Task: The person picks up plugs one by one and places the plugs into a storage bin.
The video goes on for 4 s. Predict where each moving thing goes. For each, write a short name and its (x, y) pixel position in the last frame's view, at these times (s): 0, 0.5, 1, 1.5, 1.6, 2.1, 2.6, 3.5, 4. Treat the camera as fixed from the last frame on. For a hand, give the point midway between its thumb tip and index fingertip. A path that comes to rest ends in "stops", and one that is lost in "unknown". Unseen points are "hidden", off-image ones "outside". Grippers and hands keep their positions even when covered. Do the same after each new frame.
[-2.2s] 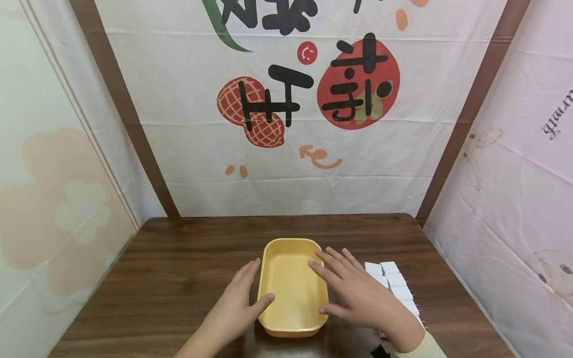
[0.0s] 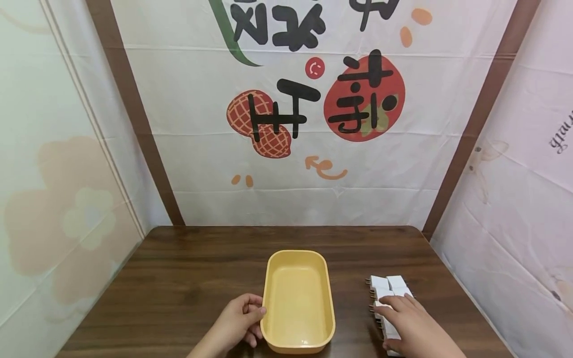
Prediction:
white plug adapter: (395, 351) (395, 351) (393, 345) (392, 343) (392, 343) (392, 345) (393, 347) (393, 347) (389, 338)
right hand: (368, 326) (376, 333) (378, 337) (379, 344) (379, 344) (380, 346) (380, 348) (378, 348) (373, 339)

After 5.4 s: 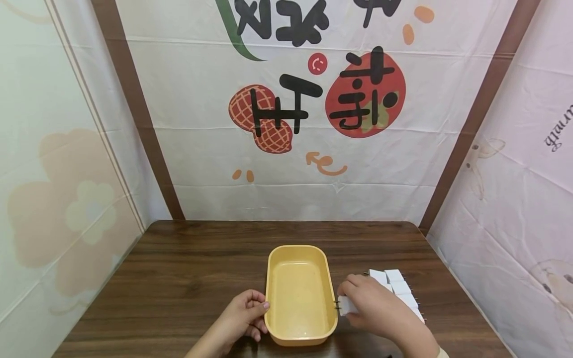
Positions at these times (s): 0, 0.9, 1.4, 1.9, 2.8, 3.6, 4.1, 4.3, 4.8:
white plug adapter: (347, 305) (324, 300) (312, 300) (305, 302) (297, 310) (293, 314) (290, 316) (289, 317) (288, 322)
right hand: (333, 304) (310, 299) (297, 300) (289, 303) (282, 312) (279, 316) (275, 319) (274, 321) (273, 324)

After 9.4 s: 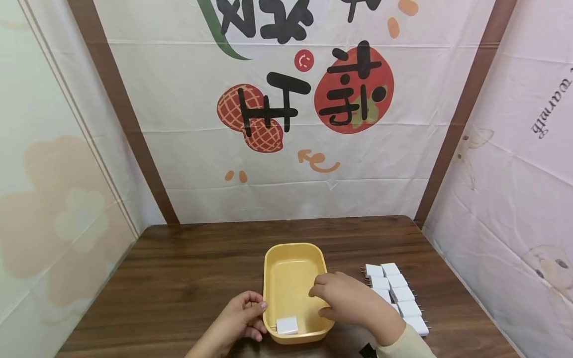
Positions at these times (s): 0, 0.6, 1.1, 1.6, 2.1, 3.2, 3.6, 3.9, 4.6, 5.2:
white plug adapter: (395, 308) (395, 308) (395, 308) (395, 308) (395, 308) (395, 308) (395, 308) (395, 308) (383, 319) (382, 320)
right hand: (305, 304) (321, 299) (339, 298) (350, 301) (356, 303) (365, 306) (370, 314) stops

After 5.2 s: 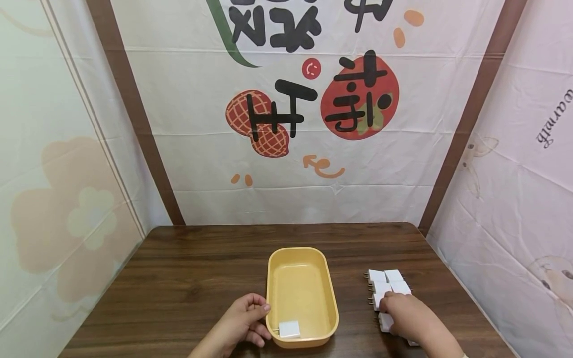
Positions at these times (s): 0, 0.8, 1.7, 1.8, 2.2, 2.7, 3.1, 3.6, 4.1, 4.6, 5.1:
white plug adapter: (387, 322) (385, 321) (374, 306) (372, 305) (363, 297) (351, 294) (343, 293) (333, 292) (328, 295) (320, 293) (313, 294)
right hand: (375, 322) (374, 321) (361, 307) (360, 305) (350, 297) (339, 294) (330, 293) (321, 294) (316, 296) (309, 294) (303, 296)

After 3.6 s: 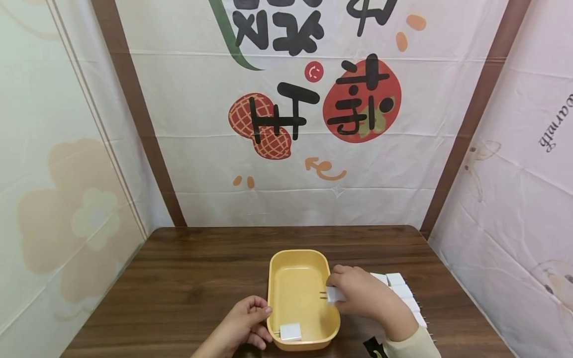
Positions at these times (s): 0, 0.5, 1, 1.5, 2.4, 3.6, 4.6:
white plug adapter: (335, 294) (330, 297) (321, 296) (314, 297) (304, 300) (293, 306) (288, 312)
right hand: (322, 296) (318, 298) (310, 296) (304, 298) (294, 301) (282, 306) (278, 313)

